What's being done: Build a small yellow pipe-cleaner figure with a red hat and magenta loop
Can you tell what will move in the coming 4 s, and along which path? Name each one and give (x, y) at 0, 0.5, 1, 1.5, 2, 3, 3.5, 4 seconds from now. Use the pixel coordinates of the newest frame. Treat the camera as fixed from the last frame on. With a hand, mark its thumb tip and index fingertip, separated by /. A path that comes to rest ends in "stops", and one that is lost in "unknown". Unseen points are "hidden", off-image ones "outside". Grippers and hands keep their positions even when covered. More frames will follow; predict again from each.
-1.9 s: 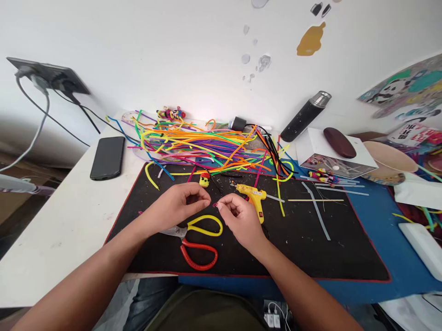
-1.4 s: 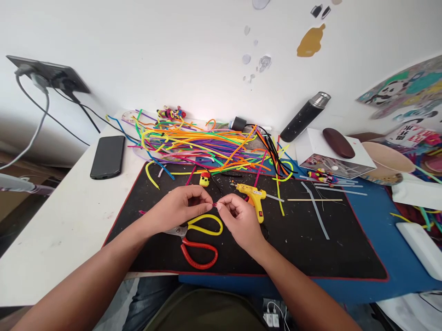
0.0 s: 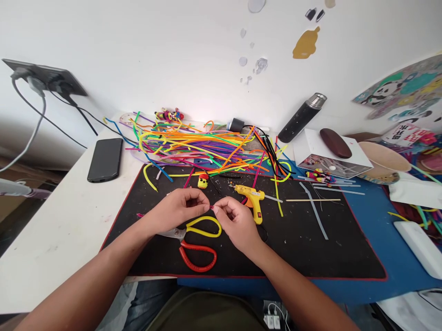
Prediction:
yellow hot glue gun: (253, 198) (253, 198) (252, 196) (249, 201) (238, 204) (239, 211) (238, 190) (229, 192)
small magenta pipe-cleaner loop: (211, 207) (203, 197) (203, 201) (221, 222) (244, 232) (233, 250) (191, 186) hidden
left hand: (212, 207)/(206, 212) (205, 196)/(198, 202) (206, 201)/(198, 206) (224, 222)/(217, 226) (248, 231)/(238, 236) (237, 254)/(227, 257) (194, 174)/(189, 180) (198, 178)/(194, 184)
right hand: (213, 208)/(214, 214) (247, 195)/(245, 200) (253, 210)/(257, 208) (254, 208)/(256, 207) (243, 209)/(246, 212) (226, 223)/(216, 219) (228, 201)/(221, 205) (221, 202)/(219, 215)

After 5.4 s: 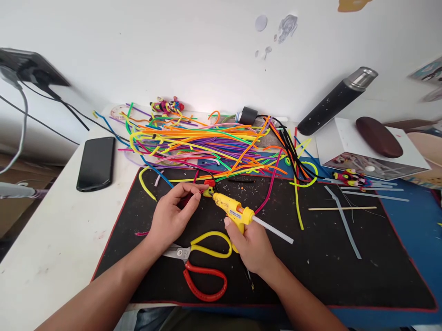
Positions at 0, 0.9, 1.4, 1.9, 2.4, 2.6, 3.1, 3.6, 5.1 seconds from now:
yellow hot glue gun: (235, 212) (235, 213) (235, 213) (234, 213) (234, 213) (235, 213) (235, 213) (235, 213) (251, 217)
right hand: (225, 218)/(236, 235) (225, 220)/(235, 235) (225, 219)/(235, 236) (225, 220)/(236, 236) (225, 220)/(235, 236) (225, 221)/(235, 236) (226, 220)/(234, 236) (225, 220)/(235, 237) (240, 226)/(233, 227)

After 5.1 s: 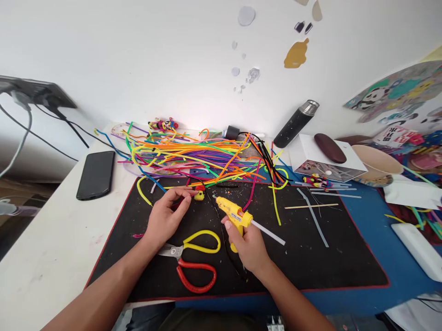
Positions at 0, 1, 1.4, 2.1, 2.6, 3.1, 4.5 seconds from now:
yellow hot glue gun: (235, 215) (249, 205) (244, 206) stops
yellow pipe-cleaner figure with red hat: (199, 192) (198, 193) (198, 193) (198, 193) (198, 193) (199, 192) (192, 200)
small magenta pipe-cleaner loop: hidden (130, 175) (171, 208) (199, 214) (199, 212) (200, 208) (196, 207)
left hand: (191, 196)/(190, 199) (123, 171)/(120, 175) (172, 196)/(170, 200) (197, 215)/(196, 220) (196, 210)/(196, 215) (197, 201)/(204, 185) (190, 206)/(197, 191)
right hand: (225, 220)/(220, 225) (245, 210)/(252, 227) (237, 219)/(240, 230) (203, 214)/(202, 216) (202, 214)/(203, 217) (203, 211)/(203, 213) (198, 208)/(199, 212)

